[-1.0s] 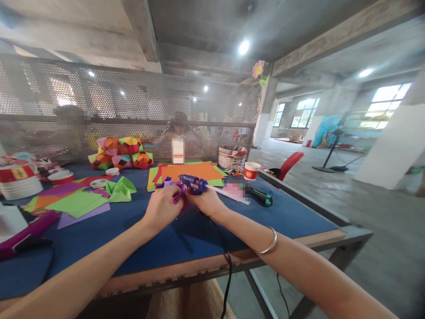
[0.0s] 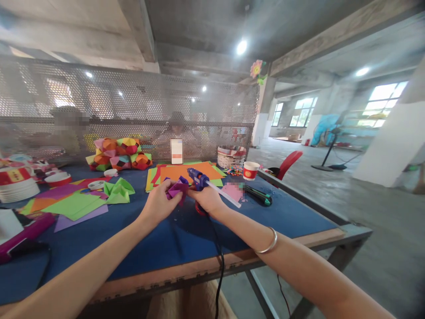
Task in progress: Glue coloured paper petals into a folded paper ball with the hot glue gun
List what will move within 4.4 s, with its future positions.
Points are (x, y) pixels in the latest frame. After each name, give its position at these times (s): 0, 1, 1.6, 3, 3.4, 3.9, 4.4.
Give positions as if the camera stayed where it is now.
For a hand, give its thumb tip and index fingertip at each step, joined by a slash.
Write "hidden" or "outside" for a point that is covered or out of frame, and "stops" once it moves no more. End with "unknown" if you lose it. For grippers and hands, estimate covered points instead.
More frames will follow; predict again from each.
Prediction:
left hand: (183, 192)/(183, 188) (180, 197)/(181, 198) (173, 188)/(172, 189) unknown

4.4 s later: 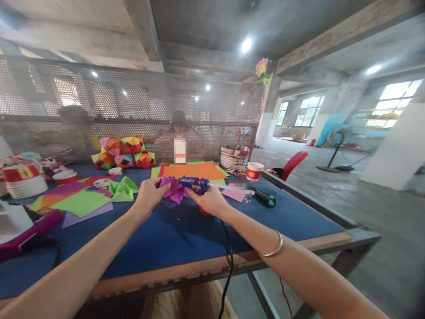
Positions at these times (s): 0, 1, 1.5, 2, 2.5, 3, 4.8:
purple folded paper petals: (173, 190) (180, 195) (179, 196) (180, 198) (178, 194) hidden (182, 192)
left hand: (176, 183)/(170, 187) (187, 196)/(188, 194) (185, 199)/(185, 201) (190, 199)/(185, 199) (185, 194)/(184, 193) unknown

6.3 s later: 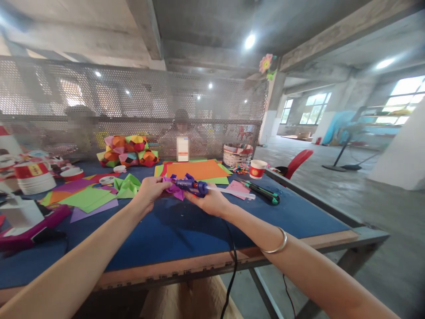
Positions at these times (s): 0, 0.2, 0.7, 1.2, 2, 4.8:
blue hot glue gun: (195, 187) (195, 186) (195, 185) (195, 185) (205, 176) (199, 180)
left hand: (175, 185)/(175, 184) (176, 186)/(175, 184) (178, 186)/(176, 185) (177, 185)/(175, 184) (187, 190)/(183, 188) (185, 187)/(185, 187)
right hand: (184, 194)/(185, 196) (186, 193)/(185, 194) (186, 192)/(184, 189) (186, 191)/(184, 187) (192, 181)/(192, 180) (187, 183)/(186, 185)

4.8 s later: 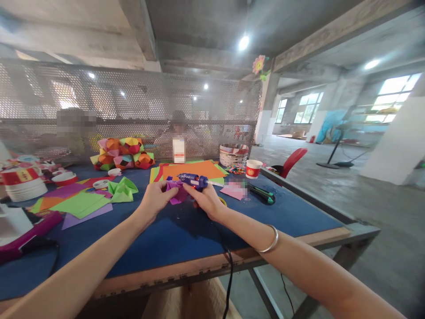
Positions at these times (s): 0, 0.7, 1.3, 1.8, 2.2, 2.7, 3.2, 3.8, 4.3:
blue hot glue gun: (195, 182) (196, 182) (203, 177) (206, 173) (202, 176) (202, 177) stops
purple folded paper petals: (176, 191) (177, 189) (179, 188) (177, 191) (180, 187) (178, 187) (181, 181) stops
green folded paper petals: (122, 191) (122, 191) (122, 191) (122, 191) (122, 191) (122, 191) (122, 191) (124, 191) (146, 176)
left hand: (181, 189)/(180, 189) (181, 186)/(178, 185) (185, 193)/(185, 186) (172, 193)/(170, 193) (172, 190)/(171, 191) (175, 182)/(174, 177) (165, 173)/(158, 182) (125, 188)/(126, 182) (151, 173)/(140, 175)
right hand: (183, 185)/(182, 187) (177, 194)/(184, 192) (189, 188)/(193, 188) (192, 178)/(197, 182) (189, 182)/(193, 185) stops

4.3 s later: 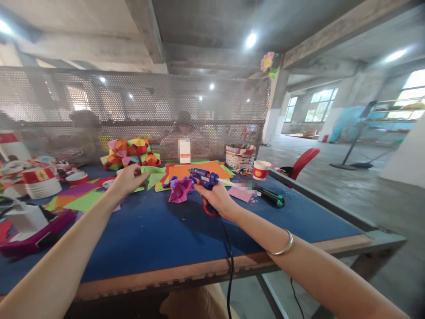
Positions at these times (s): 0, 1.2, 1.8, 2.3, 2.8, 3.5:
blue hot glue gun: (205, 179) (219, 169) (204, 180) (205, 179) (204, 180) (203, 182)
green folded paper petals: (152, 176) (187, 186) (183, 190) (180, 191) (181, 193) (180, 195)
left hand: (157, 173)/(147, 176) (184, 185)/(182, 189) (181, 185)/(177, 186) (182, 191)/(178, 175) (180, 190)/(180, 191) (181, 193)/(177, 186)
right hand: (192, 185)/(197, 188) (202, 177)/(208, 177) (187, 191)/(193, 191) (187, 185)/(189, 182) (183, 193)/(193, 189) (182, 193)/(190, 189)

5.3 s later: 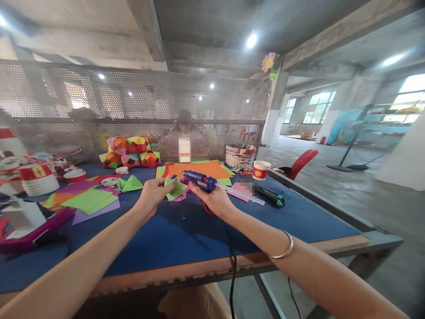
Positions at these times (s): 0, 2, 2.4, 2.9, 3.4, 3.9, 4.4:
green folded paper petals: (175, 189) (174, 187) (182, 197) (185, 202) stops
left hand: (180, 184)/(177, 185) (180, 184)/(176, 183) (190, 193)/(187, 193) (193, 199)/(189, 199) unknown

